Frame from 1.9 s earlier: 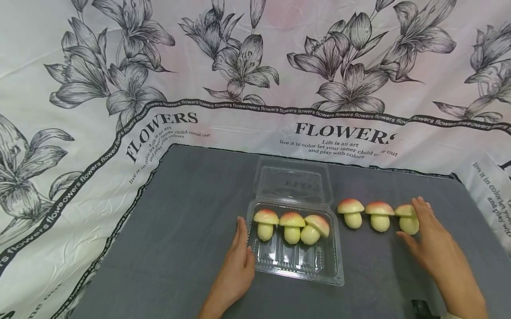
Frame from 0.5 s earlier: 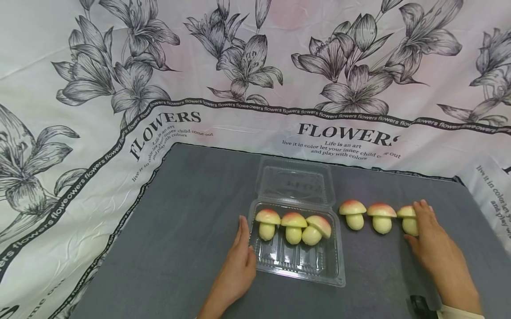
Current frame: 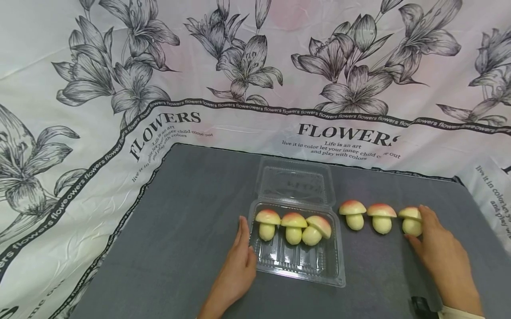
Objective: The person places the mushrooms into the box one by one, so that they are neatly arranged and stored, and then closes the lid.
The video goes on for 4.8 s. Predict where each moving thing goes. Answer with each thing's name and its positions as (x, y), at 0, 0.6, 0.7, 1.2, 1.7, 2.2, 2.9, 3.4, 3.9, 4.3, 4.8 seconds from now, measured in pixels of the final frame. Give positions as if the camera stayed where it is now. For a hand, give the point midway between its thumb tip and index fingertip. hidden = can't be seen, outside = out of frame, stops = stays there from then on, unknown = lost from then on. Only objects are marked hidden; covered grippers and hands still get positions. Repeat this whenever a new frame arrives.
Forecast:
red-capped yellow toy mushroom: (412, 220) (414, 221) (414, 222) (417, 216) (413, 206) (401, 200) (384, 200) (368, 201) (356, 204) (348, 206) (339, 210)
right hand: (416, 219) (418, 220) (419, 220) (422, 216) (418, 209) (407, 203) (391, 205) (373, 206) (362, 208) (355, 212) (345, 215)

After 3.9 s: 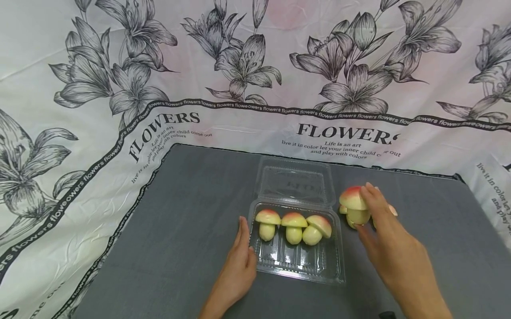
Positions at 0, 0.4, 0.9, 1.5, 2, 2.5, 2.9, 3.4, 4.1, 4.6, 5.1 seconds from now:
red-capped yellow toy mushroom: (355, 204) (347, 206) (339, 210) (328, 213) (315, 219) (298, 227) (290, 231) (282, 237) (272, 242) (268, 244) (264, 245)
right hand: (362, 208) (355, 211) (345, 214) (335, 218) (322, 223) (305, 231) (298, 236) (290, 240) (279, 244) (275, 247) (273, 248)

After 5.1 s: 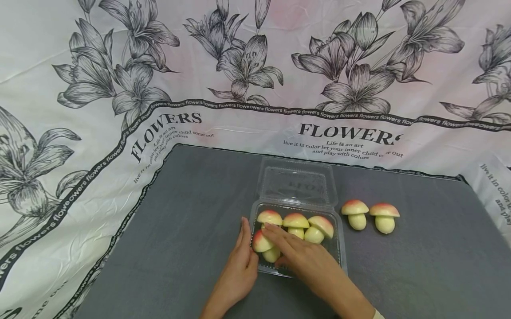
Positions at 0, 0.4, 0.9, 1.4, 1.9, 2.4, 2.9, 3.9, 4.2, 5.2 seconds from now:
right hand: (275, 248) (276, 251) (276, 252) (275, 254) (280, 251) (306, 230) (347, 204) (385, 206) (386, 209) (384, 212)

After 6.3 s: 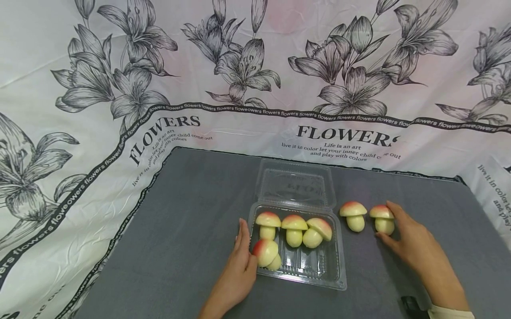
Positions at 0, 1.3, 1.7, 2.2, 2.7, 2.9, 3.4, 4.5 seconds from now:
red-capped yellow toy mushroom: (383, 219) (379, 212) (374, 212) (362, 213) (352, 217) (346, 220) (332, 227) (302, 245)
right hand: (385, 219) (382, 213) (378, 213) (367, 217) (353, 217) (350, 221) (339, 228) (310, 248)

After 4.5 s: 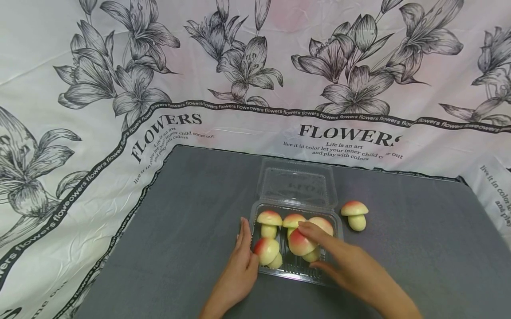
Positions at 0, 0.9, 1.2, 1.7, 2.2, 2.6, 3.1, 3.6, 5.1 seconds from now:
red-capped yellow toy mushroom: (304, 245) (296, 248) (294, 249) (292, 251) stops
right hand: (311, 247) (303, 251) (300, 251) (301, 251) (300, 249) (302, 250) (310, 247) (331, 230) (360, 213)

